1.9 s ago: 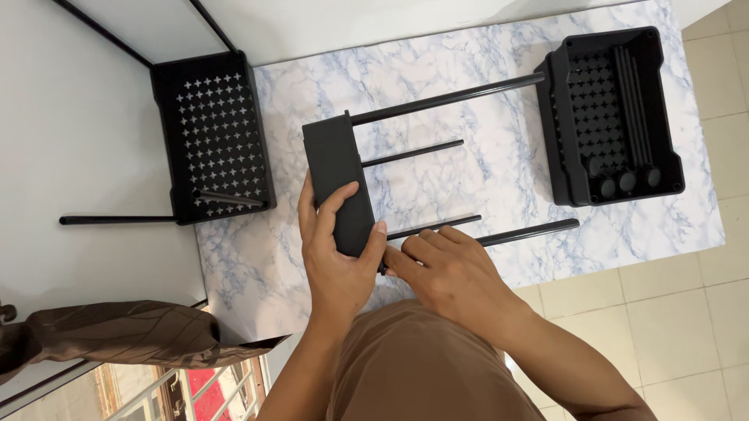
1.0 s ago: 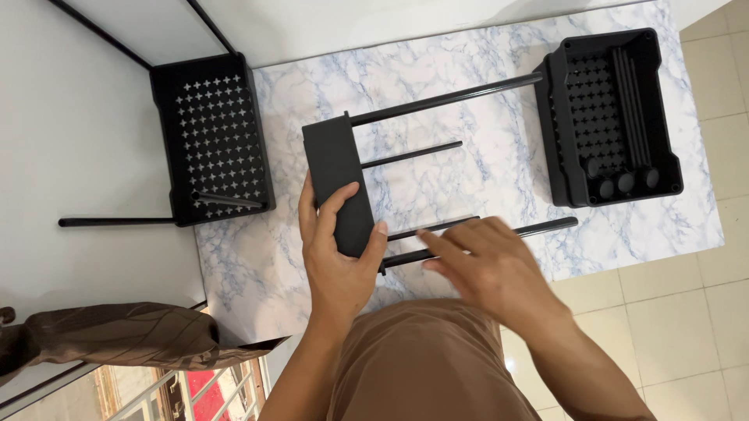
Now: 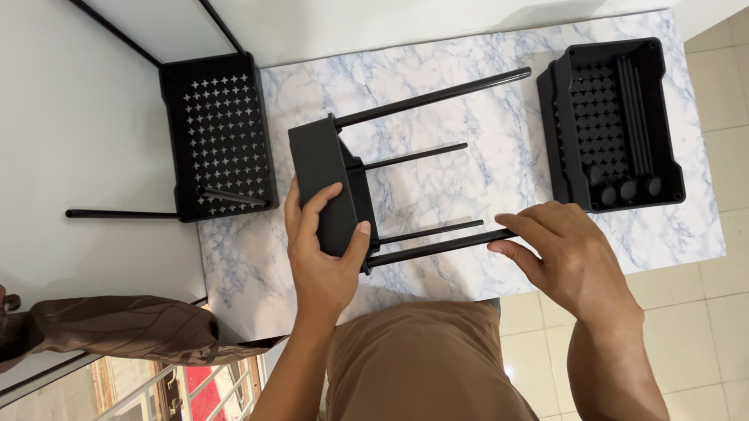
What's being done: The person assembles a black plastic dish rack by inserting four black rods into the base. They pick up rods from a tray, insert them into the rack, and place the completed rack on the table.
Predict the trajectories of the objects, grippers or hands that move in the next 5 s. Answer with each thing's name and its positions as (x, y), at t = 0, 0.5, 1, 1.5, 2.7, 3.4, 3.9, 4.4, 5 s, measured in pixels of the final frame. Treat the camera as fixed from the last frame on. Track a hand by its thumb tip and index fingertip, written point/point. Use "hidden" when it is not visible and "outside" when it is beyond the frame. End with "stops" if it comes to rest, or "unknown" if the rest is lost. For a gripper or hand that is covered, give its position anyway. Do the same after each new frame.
black basket with four rods attached: (336, 191) (333, 190) (354, 193) (346, 193) stops
left hand: (364, 225)/(342, 188) (357, 221)/(338, 188) (374, 220)/(364, 189) (382, 230)/(356, 190) (372, 225)/(349, 186) (380, 224)/(356, 185) stops
right hand: (492, 247)/(503, 220) (497, 251)/(497, 227) (406, 281)/(395, 252) (398, 273)/(386, 251) (467, 256)/(470, 226) (495, 251)/(506, 221) (483, 268)/(500, 234) (403, 278)/(400, 247) (392, 274)/(391, 253)

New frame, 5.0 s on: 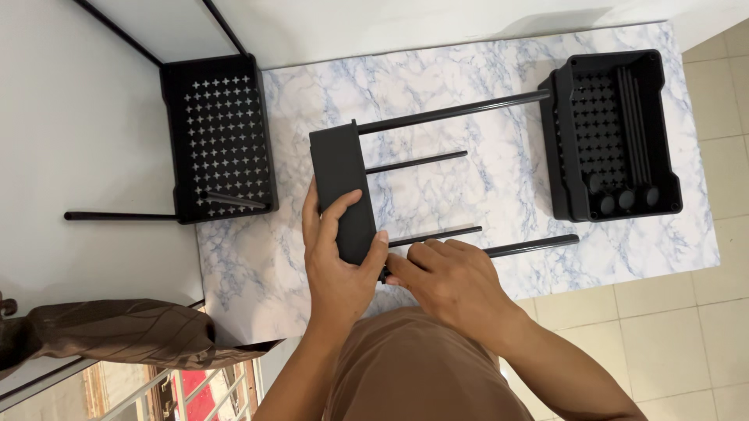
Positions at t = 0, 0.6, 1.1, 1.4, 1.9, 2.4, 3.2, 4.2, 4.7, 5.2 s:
right hand: (390, 280)/(390, 259) (416, 278)/(421, 259) (479, 260)/(483, 228) (488, 257)/(493, 236) (421, 290)/(420, 255) (402, 282)/(393, 270) (423, 276)/(435, 263) (461, 261)/(468, 236) (492, 261)/(501, 239) (423, 283)/(424, 251)

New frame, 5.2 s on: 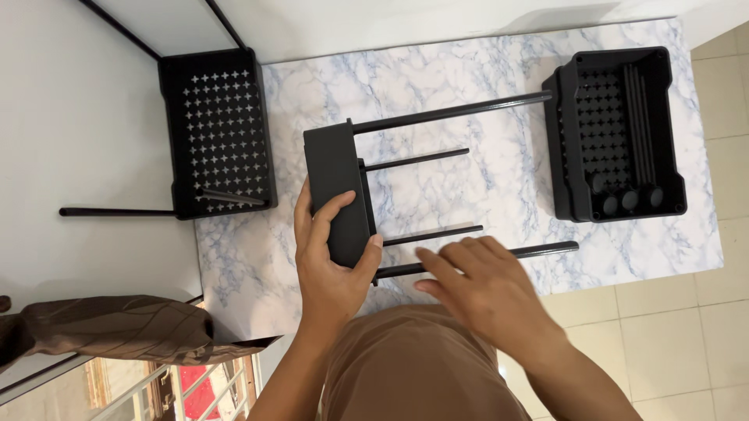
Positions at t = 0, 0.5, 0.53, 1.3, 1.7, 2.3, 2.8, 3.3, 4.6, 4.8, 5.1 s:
black basket with four rods attached: (342, 198) (345, 197) (344, 197) (343, 197) (336, 197) (334, 198) (353, 194) (369, 199) (370, 175) (351, 161) (340, 156)
left hand: (374, 237)/(353, 195) (375, 235)/(353, 195) (376, 235)/(353, 196) (377, 236)/(354, 194) (370, 235)/(345, 194) (365, 240)/(290, 181) (375, 228)/(295, 189) (372, 242)/(301, 213) (337, 252)/(316, 239) (332, 251)/(306, 236) (331, 251)/(295, 236)
right hand: (422, 287)/(423, 255) (398, 285)/(390, 270) (397, 284)/(389, 268) (417, 275)/(421, 257) (437, 268)/(440, 234) (483, 264)/(496, 232) (425, 280)/(424, 252) (391, 279)/(400, 247) (403, 255)/(410, 229) (392, 239)/(388, 214) (380, 236)/(380, 223)

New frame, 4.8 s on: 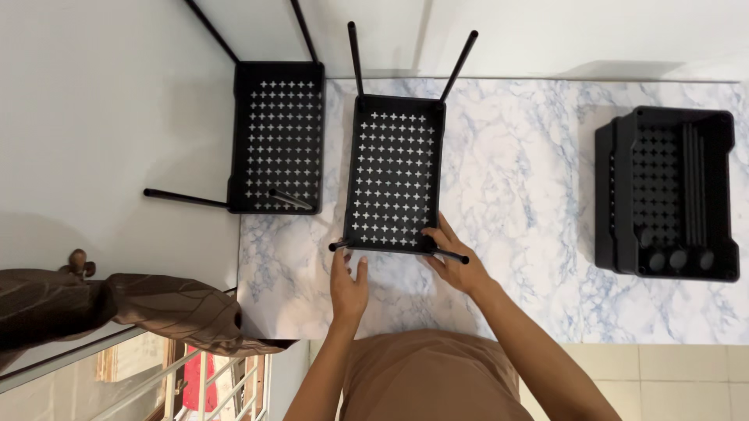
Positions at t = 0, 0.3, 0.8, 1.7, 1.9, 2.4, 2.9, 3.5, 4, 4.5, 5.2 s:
black basket with four rods attached: (394, 175) (386, 169) (373, 152) (363, 139) stops
left hand: (364, 259)/(341, 241) (363, 260)/(330, 239) (366, 254)/(331, 233) (365, 250)/(335, 225) (365, 250)/(334, 225) (365, 250)/(335, 225) (365, 250)/(336, 225) (366, 251)/(337, 224) (366, 250)/(337, 223) (359, 251)/(331, 227) (468, 281)/(430, 268)
right hand: (424, 257)/(425, 232) (413, 252)/(416, 239) (400, 230)/(403, 221) (384, 215)/(391, 207) (384, 216)/(392, 209) (386, 215)/(395, 207) (385, 215)/(395, 208) (400, 228)/(413, 184) (441, 266)/(443, 232) (468, 287)/(464, 259) (645, 300)/(637, 283)

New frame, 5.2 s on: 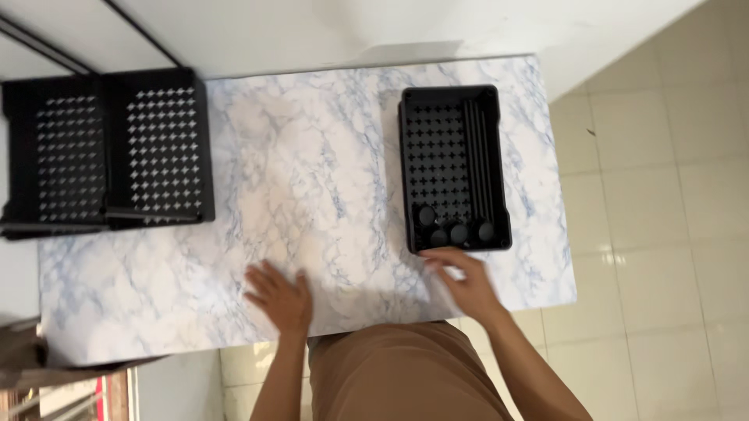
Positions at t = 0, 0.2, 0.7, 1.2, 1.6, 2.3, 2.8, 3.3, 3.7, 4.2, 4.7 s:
black tray holding rods and caps: (455, 168) (455, 168) (460, 169) (434, 174) (363, 193) (324, 213) (431, 185) (442, 182) stops
empty black perforated tray: (405, 175) (405, 175) (411, 178) (387, 184) (347, 199) (271, 227) (319, 216) (301, 216) stops
bunch of black rods: (477, 160) (477, 160) (477, 160) (477, 160) (477, 160) (477, 160) (477, 160) (477, 160) (477, 160) (442, 166) (458, 164)
left hand: (299, 272)/(259, 265) (355, 261)/(320, 250) (430, 223)/(406, 206) (402, 240)/(396, 208) (321, 263)/(317, 231) (302, 296)/(289, 267) (396, 276)/(375, 252) (403, 273)/(390, 251) (438, 229)/(430, 209) (452, 214)/(447, 186) (463, 216)/(460, 190)
right hand: (430, 266)/(421, 251) (518, 226)/(521, 210) (504, 213)/(503, 193) (478, 222)/(478, 197) (406, 245)/(407, 217) (387, 249)/(384, 226) (483, 228)/(481, 208) (493, 221)/(493, 202) (493, 229)/(492, 207) (484, 225)/(480, 206) (472, 212)/(477, 190)

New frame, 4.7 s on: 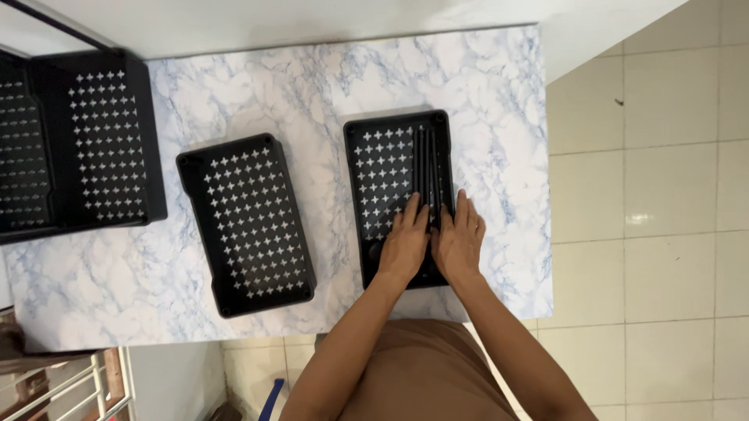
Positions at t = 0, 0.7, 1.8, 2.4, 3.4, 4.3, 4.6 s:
empty black perforated tray: (246, 225) (246, 225) (246, 225) (246, 225) (250, 227) (203, 233) (182, 248)
black rod: (437, 182) (442, 180) (381, 266) (359, 307) (272, 327) (275, 295) (198, 312)
bunch of black rods: (423, 178) (434, 194) stops
left hand: (423, 237)/(425, 206) (421, 237)/(419, 200) (324, 260)/(326, 244) (282, 319)/(286, 307) (208, 273)/(189, 253) (169, 285)/(125, 257) (184, 313)/(118, 301)
right hand: (437, 231)/(446, 206) (436, 220)/(441, 215) (419, 294)/(416, 275) (390, 328)/(396, 315) (239, 344)/(253, 327) (219, 298)/(226, 271) (111, 333)/(123, 293)

